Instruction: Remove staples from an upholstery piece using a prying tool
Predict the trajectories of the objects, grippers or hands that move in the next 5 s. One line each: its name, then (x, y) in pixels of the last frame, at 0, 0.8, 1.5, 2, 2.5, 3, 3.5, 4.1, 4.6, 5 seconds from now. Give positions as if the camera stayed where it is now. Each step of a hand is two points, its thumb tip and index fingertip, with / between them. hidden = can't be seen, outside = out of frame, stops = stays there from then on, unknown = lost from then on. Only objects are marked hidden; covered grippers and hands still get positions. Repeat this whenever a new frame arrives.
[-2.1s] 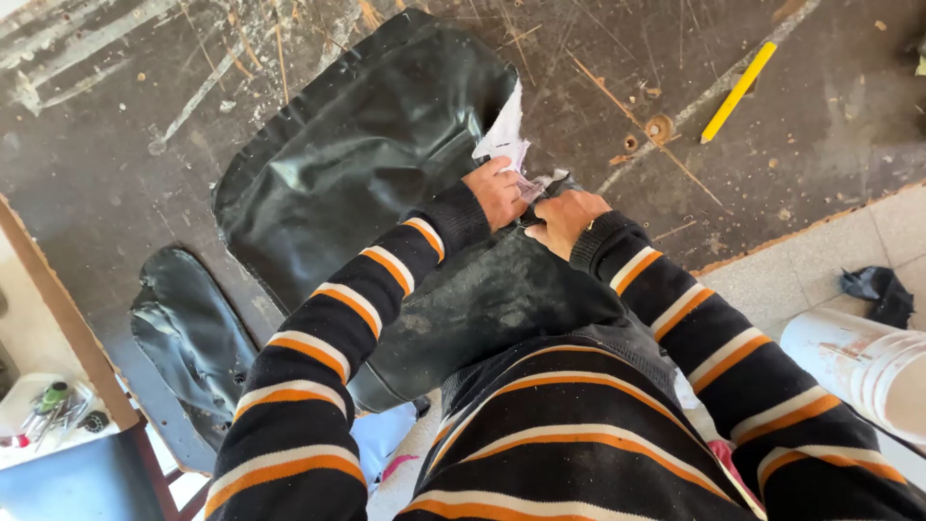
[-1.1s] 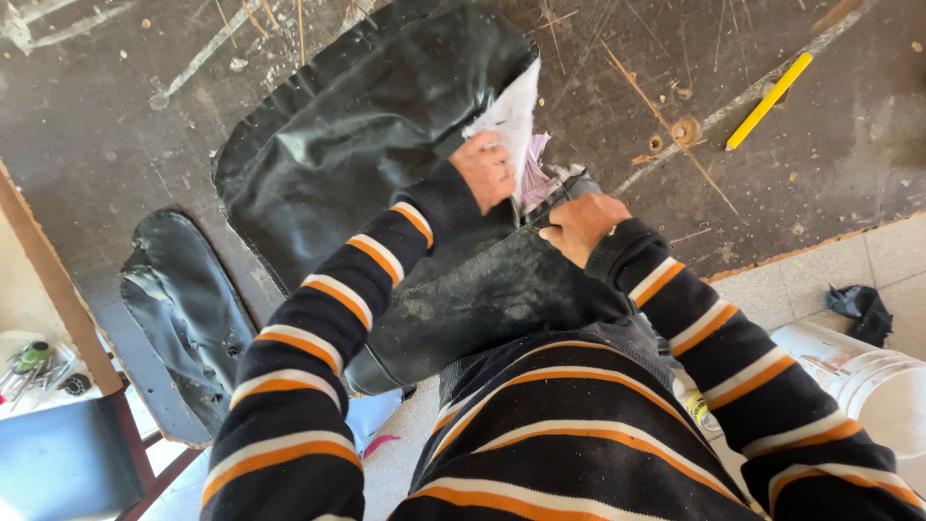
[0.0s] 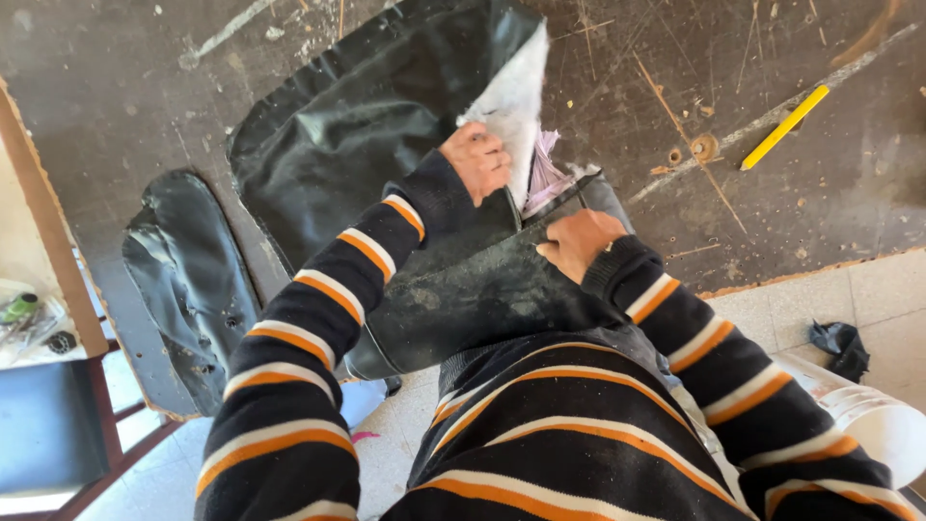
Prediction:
large black vinyl panel with white padding: (379, 127) (375, 135) (372, 138) (362, 131) (362, 123) (349, 131) (347, 120) (406, 147) (380, 141) (369, 147)
black vinyl strip with lilac tabs: (495, 287) (487, 290) (488, 291) (487, 293) (485, 291) (484, 292) (500, 279) (516, 283) stops
small metal prying tool: (537, 230) (527, 231) (515, 236) (507, 243) (502, 246) (497, 248) (559, 244) (551, 261) (554, 266) (487, 251)
left hand: (513, 174)/(499, 172) (504, 177)/(489, 174) (488, 171)/(468, 168) (464, 166)/(450, 166) (440, 163)/(446, 153) (432, 149)/(429, 158) (413, 174)/(407, 163) (518, 254)/(485, 223) (481, 216)/(461, 221) (478, 216)/(468, 230)
right hand: (542, 250)/(556, 248) (531, 241)/(550, 240) (519, 245)/(537, 246) (507, 252)/(530, 248) (497, 256)/(532, 274) (493, 256)/(521, 254) (551, 253)/(567, 243) (551, 269)/(560, 261) (542, 272)/(561, 262) (486, 265)/(505, 259)

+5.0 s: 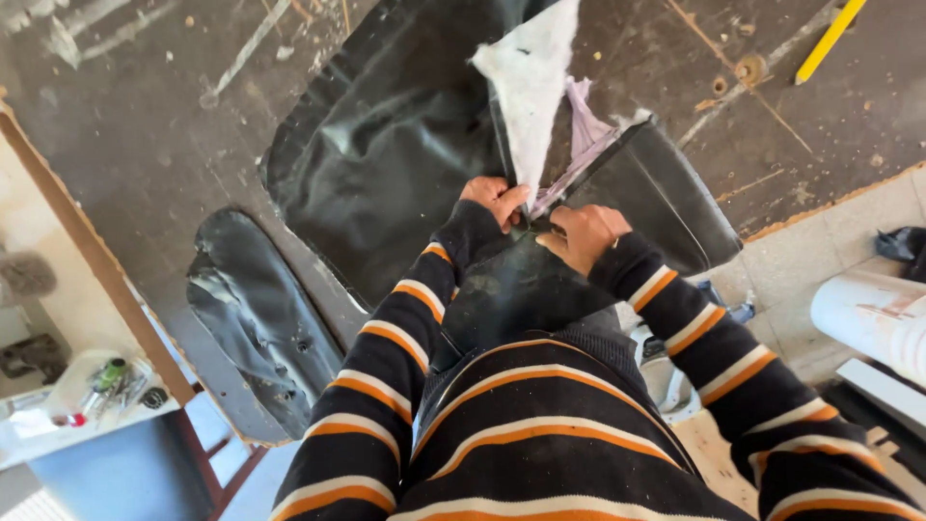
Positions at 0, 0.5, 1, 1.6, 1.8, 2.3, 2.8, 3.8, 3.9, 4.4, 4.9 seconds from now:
small metal prying tool: (541, 226) (543, 225) (539, 232) (531, 232) (534, 242) (523, 239) (521, 244) (548, 279) (563, 278) (535, 277) (507, 260)
left hand: (528, 191)/(519, 208) (527, 187)/(519, 208) (523, 185)/(517, 207) (518, 184)/(512, 204) (511, 180)/(507, 198) (507, 179)/(503, 197) (499, 176)/(497, 193) (485, 174)/(482, 186) (494, 177)/(486, 198) (488, 225)/(472, 241) (491, 222)/(481, 239)
right hand: (543, 240)/(561, 230) (545, 239)/(563, 231) (541, 244)/(558, 242) (531, 245)/(551, 240) (535, 253)/(556, 252) (525, 249)/(541, 248) (522, 260)/(544, 251) (539, 289)/(564, 281) (549, 286)/(567, 277) (527, 285)/(546, 280) (507, 275)/(529, 266)

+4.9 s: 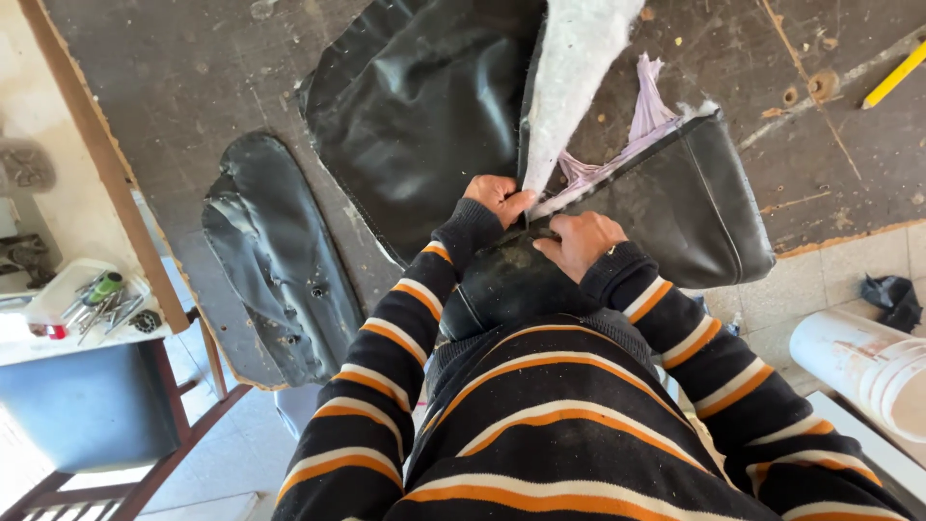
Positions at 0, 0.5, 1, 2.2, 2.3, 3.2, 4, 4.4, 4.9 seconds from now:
large black vinyl panel with white padding: (441, 104) (440, 103) (436, 110) (419, 110) (420, 109) (401, 109) (387, 112) (388, 111) (369, 121)
black vinyl strip with lilac tabs: (615, 229) (613, 228) (607, 232) (594, 242) (591, 241) (587, 243) (579, 245) (575, 243) (567, 249)
small metal prying tool: (541, 232) (541, 234) (529, 233) (515, 237) (514, 236) (516, 248) (498, 252) (481, 246) (476, 259)
left hand: (530, 191)/(516, 207) (525, 185)/(515, 205) (527, 186)/(514, 206) (489, 164)/(484, 182) (489, 162)/(485, 182) (452, 152)/(449, 174) (421, 148)/(423, 165) (427, 145)/(430, 164) (388, 148)/(379, 178)
right hand: (540, 246)/(562, 241) (540, 246)/(560, 247) (525, 246)/(551, 243) (505, 253)/(527, 240) (504, 250)/(523, 238) (506, 263)/(530, 251) (492, 263)/(518, 257) (479, 258)/(498, 248) (473, 271)/(504, 266)

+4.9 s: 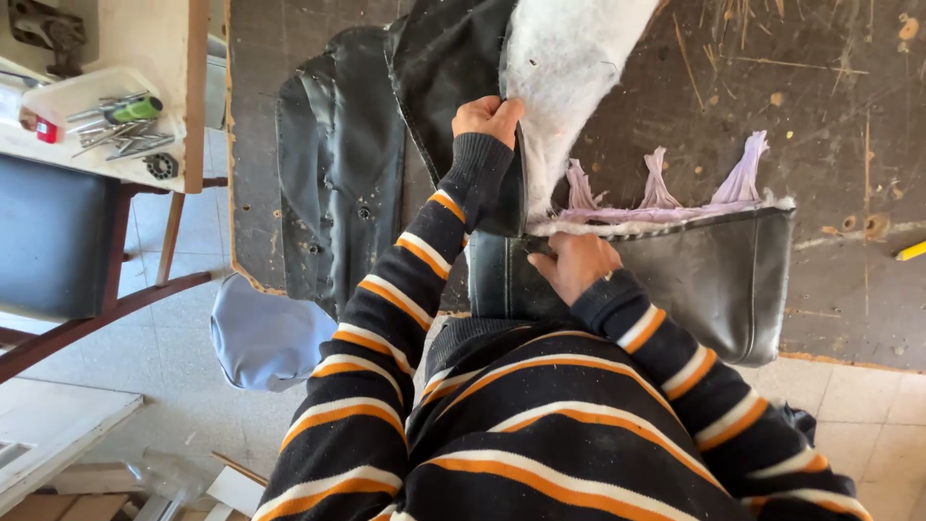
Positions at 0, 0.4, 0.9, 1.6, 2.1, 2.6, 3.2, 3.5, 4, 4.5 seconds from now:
large black vinyl panel with white padding: (514, 72) (510, 67) (486, 69) (483, 65) (477, 64) (477, 62) (486, 62) (471, 68) (470, 84) (464, 78)
small metal prying tool: (540, 247) (532, 241) (521, 238) (509, 238) (501, 235) (501, 234) (508, 241) (544, 270) (542, 253) (498, 237)
left hand: (514, 107)/(494, 131) (511, 103)/(505, 128) (480, 94)/(465, 117) (459, 56)/(439, 89) (453, 54)/(440, 90) (455, 54)/(444, 93) (461, 60)/(468, 75) (426, 73)/(415, 104) (506, 201)/(474, 214) (487, 183)/(463, 196)
right hand: (533, 257)/(563, 265) (526, 245)/(543, 246) (517, 246)/(549, 256) (504, 245)/(541, 255) (498, 241)/(527, 251) (498, 240)/(527, 251) (503, 243)/(529, 258) (536, 273)/(568, 287) (532, 260)/(544, 251) (494, 249)/(513, 244)

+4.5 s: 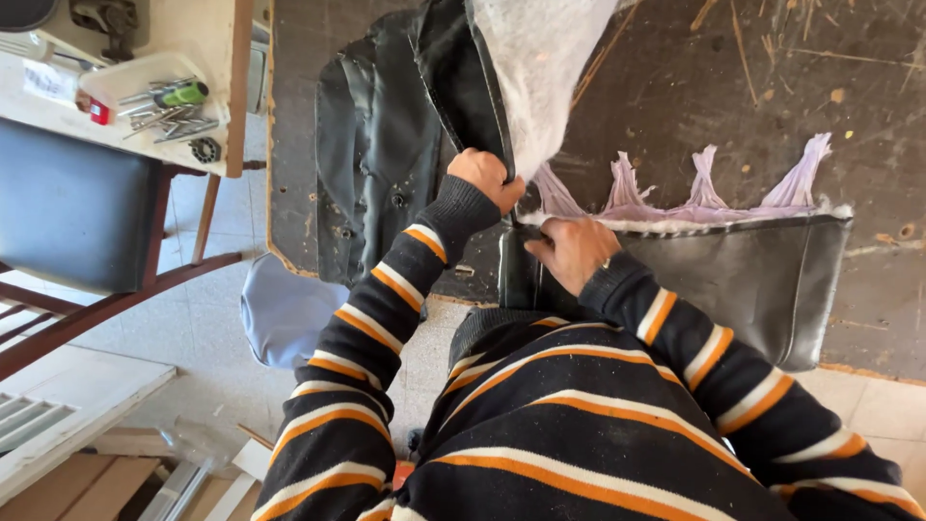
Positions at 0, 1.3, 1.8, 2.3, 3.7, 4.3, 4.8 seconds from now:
large black vinyl panel with white padding: (506, 69) (508, 64) (508, 67) (512, 62) (580, 17) outside (637, 4)
small metal prying tool: (532, 233) (526, 235) (523, 232) (522, 228) (650, 277) (580, 91) (779, 116)
left hand: (524, 178)/(498, 190) (518, 182)/(500, 188) (509, 168)/(496, 184) (512, 171)/(498, 189) (589, 172)/(586, 168) (574, 168)/(570, 171) (569, 166)/(571, 170)
right hand: (527, 245)/(546, 241) (518, 245)/(536, 246) (520, 246)/(540, 244) (517, 238)/(534, 236) (626, 284)/(648, 278) (570, 120)/(591, 64) (750, 118)/(775, 110)

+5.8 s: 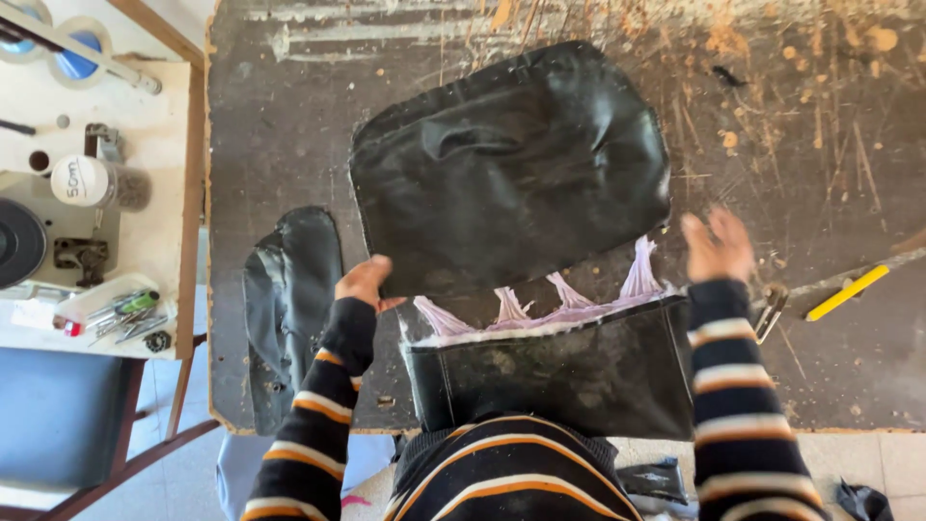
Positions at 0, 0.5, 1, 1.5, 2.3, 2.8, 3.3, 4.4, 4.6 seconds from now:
large black vinyl panel with white padding: (509, 171) (529, 69) (523, 84) stops
long black vinyl side piece: (297, 297) (297, 297) (313, 310) (300, 322) (377, 337) (290, 166) (323, 178) (292, 202) (292, 202)
shorter black vinyl side piece: hidden hidden hidden hidden (220, 407) (220, 407) hidden (473, 350) (528, 334)
left hand: (384, 258)/(380, 259) (392, 139)/(372, 133) (306, 318)/(268, 317) (314, 334)/(299, 341) (327, 313)/(367, 312) (257, 140)/(269, 158) (279, 147)/(242, 129) (425, 284)/(372, 222) (497, 268)/(465, 185)
right hand: (687, 218)/(720, 211) (677, 92)/(693, 101) (657, 256)/(659, 247) (497, 324)/(491, 322) (415, 238)/(413, 237) (575, 307)/(568, 291) (632, 349)/(633, 331) (505, 308)/(510, 299) (552, 325)/(561, 335)

